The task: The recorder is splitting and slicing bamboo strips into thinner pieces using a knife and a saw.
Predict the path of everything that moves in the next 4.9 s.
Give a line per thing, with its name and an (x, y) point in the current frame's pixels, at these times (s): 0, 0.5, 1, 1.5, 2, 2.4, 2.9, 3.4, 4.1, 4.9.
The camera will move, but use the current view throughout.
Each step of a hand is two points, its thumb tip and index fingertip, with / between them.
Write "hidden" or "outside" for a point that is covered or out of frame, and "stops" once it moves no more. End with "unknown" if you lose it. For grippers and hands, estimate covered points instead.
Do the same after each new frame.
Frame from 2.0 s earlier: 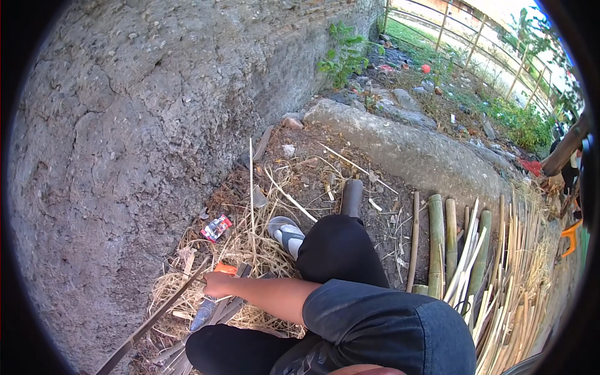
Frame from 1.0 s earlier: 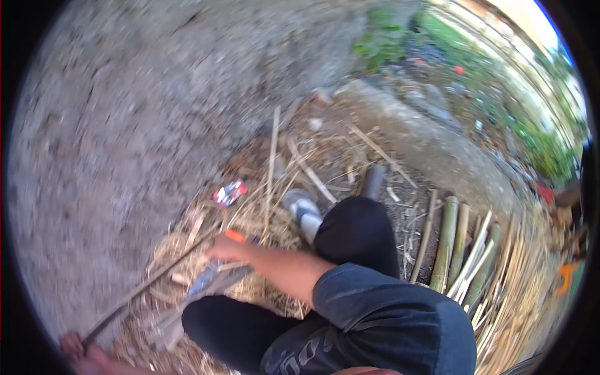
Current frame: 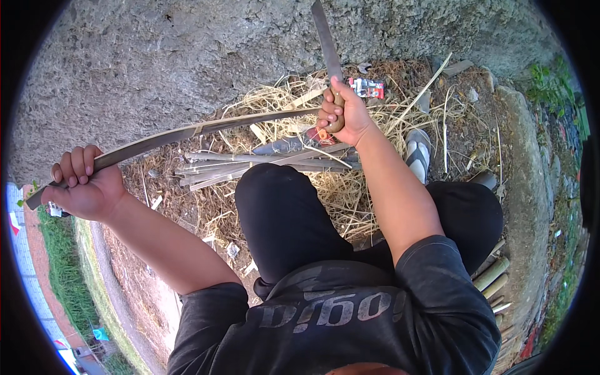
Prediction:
long knife with wooden handle: (333, 64) (329, 64) (326, 69) (254, 128) (284, 125) (336, 128) (302, 126) (273, 118) (290, 123) (295, 120)
long bamboo strip: (198, 129) (198, 129) (198, 130) (197, 127) (194, 124) (194, 123) (186, 120) (187, 121) (182, 118) (185, 124)
left hand: (40, 201)/(62, 174) (41, 203)/(63, 176) (41, 204)/(63, 177) (39, 197)/(62, 173) (40, 186)/(62, 161) (40, 184)/(62, 158) (42, 172)/(62, 148) (43, 176)/(66, 150) (41, 173)/(62, 148) (48, 182)/(68, 161)
right hand: (334, 75)/(333, 96) (331, 77)/(331, 99) (327, 81)/(328, 100) (273, 149)/(280, 145) (288, 139)/(297, 137) (338, 139)/(343, 140) (306, 142)/(315, 141) (291, 141)/(297, 137) (306, 150)/(310, 147) (311, 148)/(316, 147)

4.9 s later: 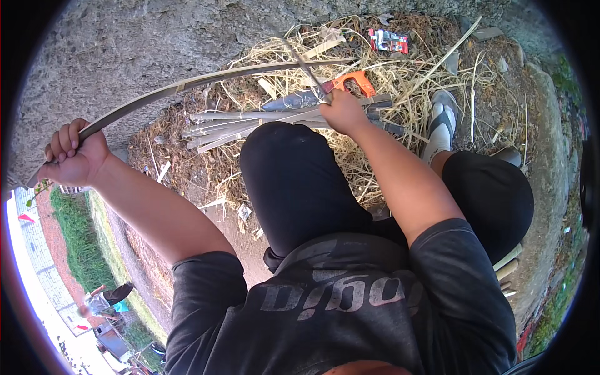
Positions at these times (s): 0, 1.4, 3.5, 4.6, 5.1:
long knife with wooden handle: (308, 72) (336, 81) (344, 64) (283, 63) (314, 69)
long bamboo strip: (180, 86) (163, 98) (179, 82) (185, 84) (184, 80)
left hand: (40, 184)/(54, 156) (42, 174)/(57, 141) (37, 174)/(53, 149) (37, 181)/(52, 148) (36, 178)/(51, 144)
right hand: (327, 103)/(333, 102) (336, 94)/(344, 96) (349, 95)/(353, 95) (308, 96)/(319, 94) (330, 99)/(335, 93)

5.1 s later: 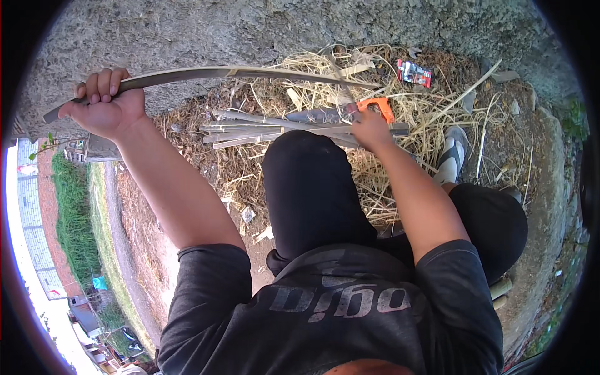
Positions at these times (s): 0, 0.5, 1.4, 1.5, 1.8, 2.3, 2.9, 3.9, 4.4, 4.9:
long knife with wooden handle: (345, 89) hidden hidden hidden hidden (372, 90) (384, 108) (323, 91) (344, 105) (369, 90)
long bamboo strip: (232, 71) (191, 91) (189, 106) (203, 100) (243, 71) (230, 76) (233, 75) (197, 80) (216, 87) (219, 104)
left hand: (56, 122)/(84, 92) (71, 74)/(104, 48) (67, 114)/(96, 83) (67, 117)/(92, 88) (61, 128)/(86, 103) (54, 131)/(79, 116) (49, 134)/(74, 119) (52, 141)/(78, 121) (63, 149)/(87, 128) (86, 163)/(105, 151)
right hand: (355, 119)/(359, 115) (385, 104)/(387, 106) (364, 115)/(372, 115) (370, 117)/(379, 117) (322, 116)/(332, 110) (369, 120)/(374, 121) (377, 126)/(384, 126) (338, 117)/(350, 119) (351, 132)/(358, 130) (373, 128)/(380, 129)

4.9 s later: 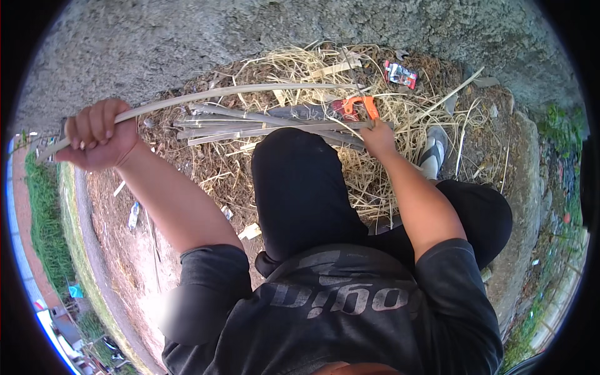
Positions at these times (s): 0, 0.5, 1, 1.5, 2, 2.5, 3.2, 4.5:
long knife with wooden handle: (358, 88) (363, 99) (326, 98) (325, 94) (344, 90) (357, 93) (354, 99) (416, 1)
long bamboo strip: (211, 93) (207, 93) (207, 108) (202, 103) (206, 102) (205, 101) (193, 119) (111, 277)
left hand: (57, 161)/(79, 146) (54, 148)/(76, 138) (67, 160)/(89, 150) (67, 158)/(89, 145) (58, 159)/(80, 148) (64, 156)/(86, 144) (44, 208)/(59, 195) (50, 293)/(52, 278)
right hand: (360, 126)/(366, 127) (362, 129)/(368, 131) (346, 131)/(351, 130) (340, 130)/(345, 129) (351, 122)/(357, 122) (360, 128)/(366, 129) (365, 109)/(372, 109) (424, 42)/(431, 45)

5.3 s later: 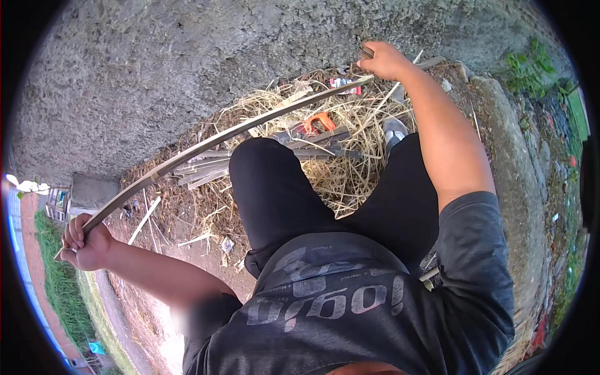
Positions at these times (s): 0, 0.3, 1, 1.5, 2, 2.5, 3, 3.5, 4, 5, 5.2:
long knife with wooden handle: (363, 51) (366, 54) (345, 39) (343, 25) (362, 26) (375, 23) (388, 21) (371, 30) (386, 29) (414, 27) (419, 32)
long bamboo strip: (202, 147) (204, 142) (247, 109) (274, 88) (287, 78) (254, 77) (216, 109) (209, 116) (158, 153) (214, 122) (217, 123)
left hand: (58, 252)/(70, 245) (56, 252)/(68, 250) (68, 216)/(84, 206) (82, 154)/(105, 149) (85, 140)/(111, 138) (55, 186)/(76, 181) (50, 251)/(60, 244) (51, 251)/(62, 243) (60, 259)/(73, 237) (109, 167)/(123, 152) (123, 162)/(136, 148)
right hand: (360, 60)/(368, 55) (362, 63)/(368, 55) (366, 70)/(366, 61) (367, 61)/(365, 53) (371, 60)/(376, 58) (379, 57)/(385, 57) (380, 42)/(387, 52) (371, 62)/(383, 56) (414, 56)/(421, 59) (408, 49)/(415, 52) (412, 47)/(419, 53)

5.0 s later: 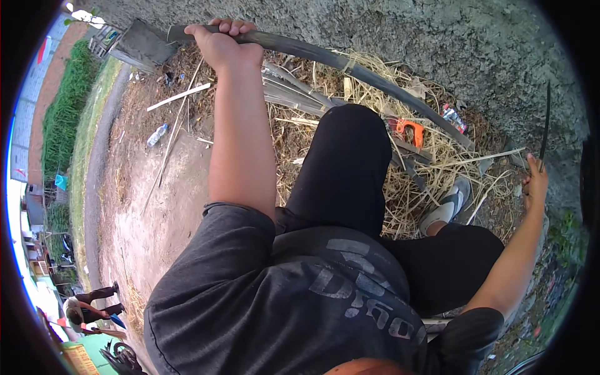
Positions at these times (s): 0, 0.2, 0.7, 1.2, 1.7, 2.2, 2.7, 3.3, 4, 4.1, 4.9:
long knife with wooden handle: (545, 141) (544, 148) (535, 130) (533, 119) (536, 131) stops
long bamboo strip: (345, 64) (338, 63) (338, 88) (343, 95) (359, 102) (344, 118) hidden hidden hidden hidden hidden
bundle of gray bamboo strips: (319, 103) (319, 103) (319, 103) (319, 103) (319, 103) (332, 105) (320, 106) (322, 106) (324, 108) (324, 109) (356, 110)
left hand: (186, 28)/(216, 21) (205, 31)/(231, 27) (237, 39)/(239, 51) (333, 106)/(333, 92) (333, 94)/(340, 89) (327, 115)/(337, 100) (327, 119)/(337, 107) (326, 118)/(336, 108) (318, 110)/(325, 103) (315, 107)/(324, 98) (348, 88)/(348, 72)
right hand: (528, 151)/(529, 155) (531, 152)/(530, 160) (524, 137)/(524, 145) (522, 127)/(522, 132) (526, 136)/(525, 141) (525, 137)/(523, 141) (525, 137)/(522, 142) (526, 138)/(523, 143) (526, 136)/(522, 141) (526, 136)/(522, 141) (526, 125)/(524, 130)

